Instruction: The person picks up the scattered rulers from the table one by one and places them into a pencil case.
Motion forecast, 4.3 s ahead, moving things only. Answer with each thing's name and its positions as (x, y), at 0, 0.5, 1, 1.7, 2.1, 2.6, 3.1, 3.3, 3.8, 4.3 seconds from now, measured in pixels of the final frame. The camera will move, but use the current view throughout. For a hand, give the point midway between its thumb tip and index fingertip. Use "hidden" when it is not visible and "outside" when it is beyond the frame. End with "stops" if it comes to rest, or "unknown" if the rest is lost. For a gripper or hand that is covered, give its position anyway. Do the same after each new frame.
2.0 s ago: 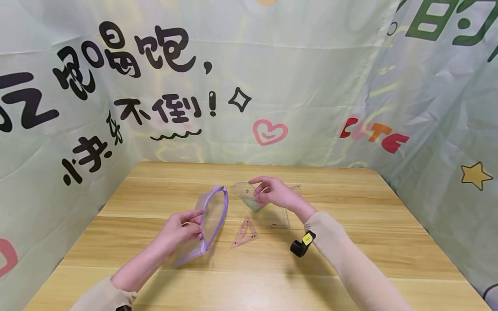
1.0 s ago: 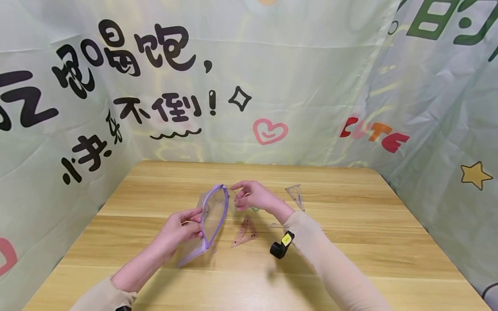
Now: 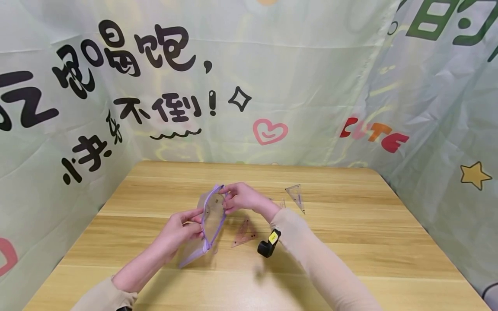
clear protractor: (215, 204) (210, 210) stops
right hand: (224, 200) (224, 203) (227, 203) (233, 203) (234, 204) (240, 202) (245, 200) (247, 199) (253, 197) (264, 189)

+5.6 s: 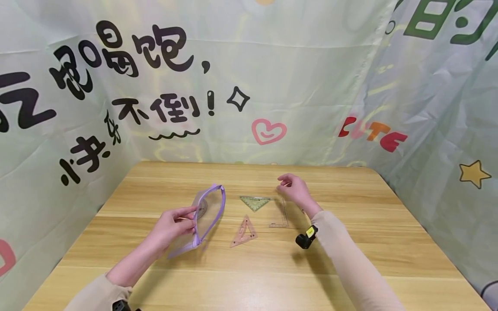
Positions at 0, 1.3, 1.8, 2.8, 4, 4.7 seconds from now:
right hand: (283, 184) (295, 184) (298, 189) (305, 194) stops

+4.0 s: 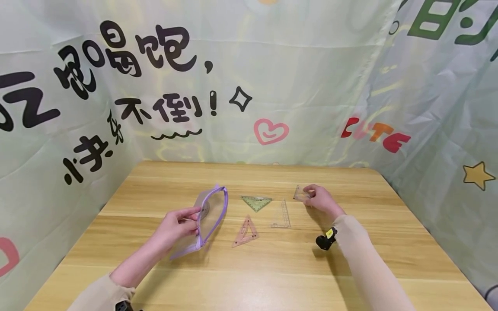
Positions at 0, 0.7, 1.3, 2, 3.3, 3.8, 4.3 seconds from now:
clear set square with dark purple markings: (302, 195) (302, 195) (304, 195) (306, 196) (296, 190) (287, 188) (280, 188)
right hand: (309, 197) (309, 196) (311, 198) (314, 195) (306, 190) (297, 187) (289, 187)

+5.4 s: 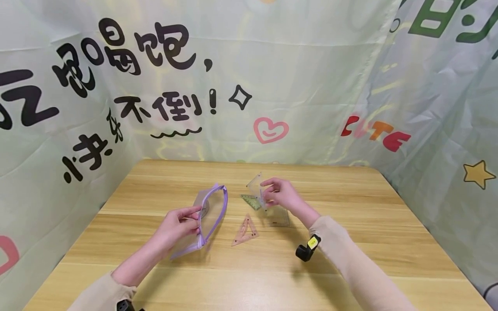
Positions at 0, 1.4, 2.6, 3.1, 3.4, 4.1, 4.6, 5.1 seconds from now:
clear set square with dark purple markings: (257, 189) (225, 201) (217, 209) (215, 211) (214, 212) (212, 215) stops
right hand: (266, 191) (234, 201) (224, 204) (222, 205) (221, 206) (228, 205) (233, 204) (236, 204)

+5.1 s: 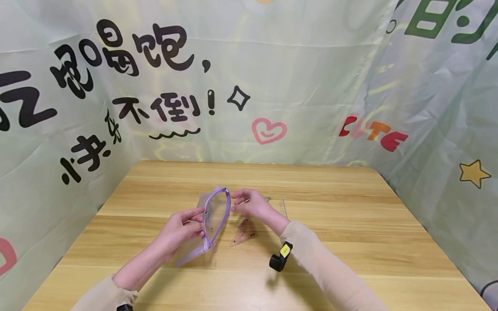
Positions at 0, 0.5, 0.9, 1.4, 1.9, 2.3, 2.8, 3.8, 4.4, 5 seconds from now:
right hand: (235, 204) (240, 204) (245, 204) (253, 203) (261, 204) (267, 204) (274, 205) (282, 209) stops

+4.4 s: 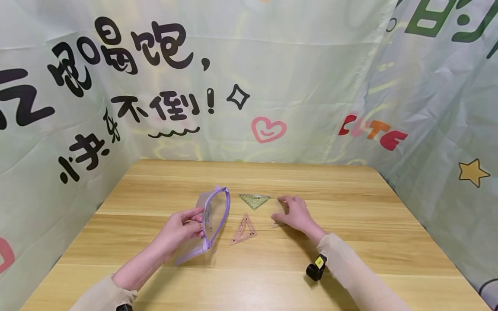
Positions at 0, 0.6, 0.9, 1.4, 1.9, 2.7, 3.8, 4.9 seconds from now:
clear narrow set square with faint markings: (280, 213) (284, 215) (286, 215) (285, 217) (287, 217) (290, 219) (291, 217) (287, 212)
right hand: (280, 208) (282, 211) (284, 214) (284, 217) (291, 220) (294, 221) (296, 219) (297, 212)

